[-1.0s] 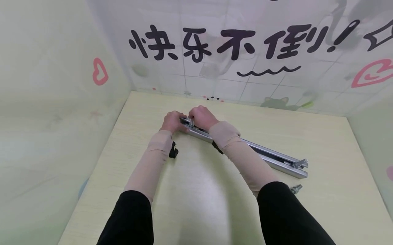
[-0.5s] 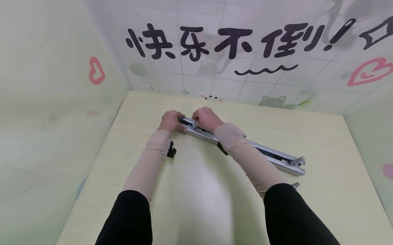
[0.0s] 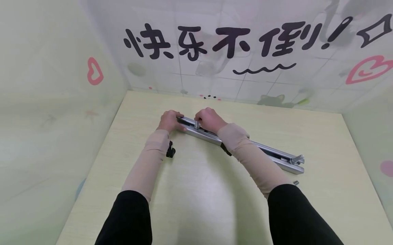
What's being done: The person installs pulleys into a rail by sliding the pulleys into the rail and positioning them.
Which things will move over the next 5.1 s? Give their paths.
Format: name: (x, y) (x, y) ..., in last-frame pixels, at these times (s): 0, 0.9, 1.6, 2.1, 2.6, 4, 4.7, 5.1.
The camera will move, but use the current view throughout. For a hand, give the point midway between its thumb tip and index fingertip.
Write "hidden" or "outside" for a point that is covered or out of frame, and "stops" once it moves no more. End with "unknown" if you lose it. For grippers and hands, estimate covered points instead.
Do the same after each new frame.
metal four-wheel pulley with bolt: (197, 126) (205, 129) (208, 129) (211, 131) (215, 133) (227, 137) (234, 139) (235, 139)
right hand: (192, 121) (202, 125) (205, 126) (208, 127) (213, 128) (226, 133) (232, 135) (233, 136)

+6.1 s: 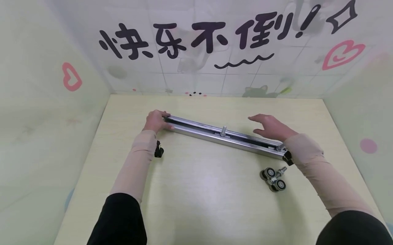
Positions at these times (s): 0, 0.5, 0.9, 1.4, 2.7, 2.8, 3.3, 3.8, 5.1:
left hand: (166, 121) (166, 121) (166, 121) (166, 121) (183, 128) (194, 133) (243, 157) (266, 170) (267, 178)
right hand: (246, 125) (277, 136) (277, 148) (274, 151) stops

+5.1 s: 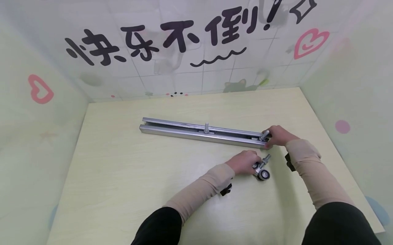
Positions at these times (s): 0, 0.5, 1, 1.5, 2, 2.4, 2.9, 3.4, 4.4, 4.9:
metal four-wheel pulley with bolt: (260, 169) (258, 171) (255, 174) (253, 175) (251, 176) (250, 176) (251, 177) (251, 177) (238, 165) (231, 163)
left hand: (252, 169) (248, 170) (244, 173) (241, 175) (238, 174) (247, 172) (249, 174) (250, 173) (235, 161) (226, 159)

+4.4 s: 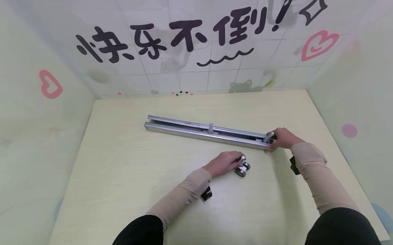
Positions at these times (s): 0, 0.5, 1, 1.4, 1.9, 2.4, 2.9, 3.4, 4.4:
metal four-wheel pulley with bolt: (242, 166) (234, 164) (224, 161) (218, 157) (206, 155) (198, 152) (187, 149) (178, 148) (163, 144)
left hand: (238, 161) (230, 159) (219, 156) (212, 152) (200, 150) (191, 147) (180, 144) (170, 144) (154, 140)

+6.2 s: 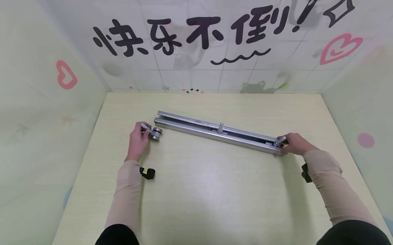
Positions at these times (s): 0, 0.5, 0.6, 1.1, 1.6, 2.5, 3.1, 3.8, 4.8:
metal four-wheel pulley with bolt: (153, 133) (148, 131) (148, 131) (146, 129) (145, 125) (148, 119) (150, 116) (151, 115) (154, 115)
left hand: (144, 128) (139, 125) (138, 125) (136, 122) (136, 119) (138, 112) (142, 110) (145, 110) (148, 108)

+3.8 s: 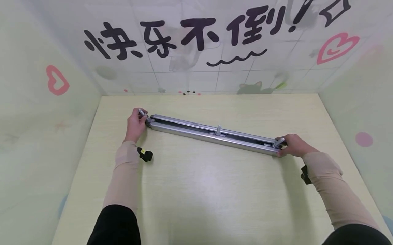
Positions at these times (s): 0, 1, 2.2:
metal four-wheel pulley with bolt: (147, 119) (150, 119) (155, 119)
left hand: (141, 114) (144, 112) (152, 114)

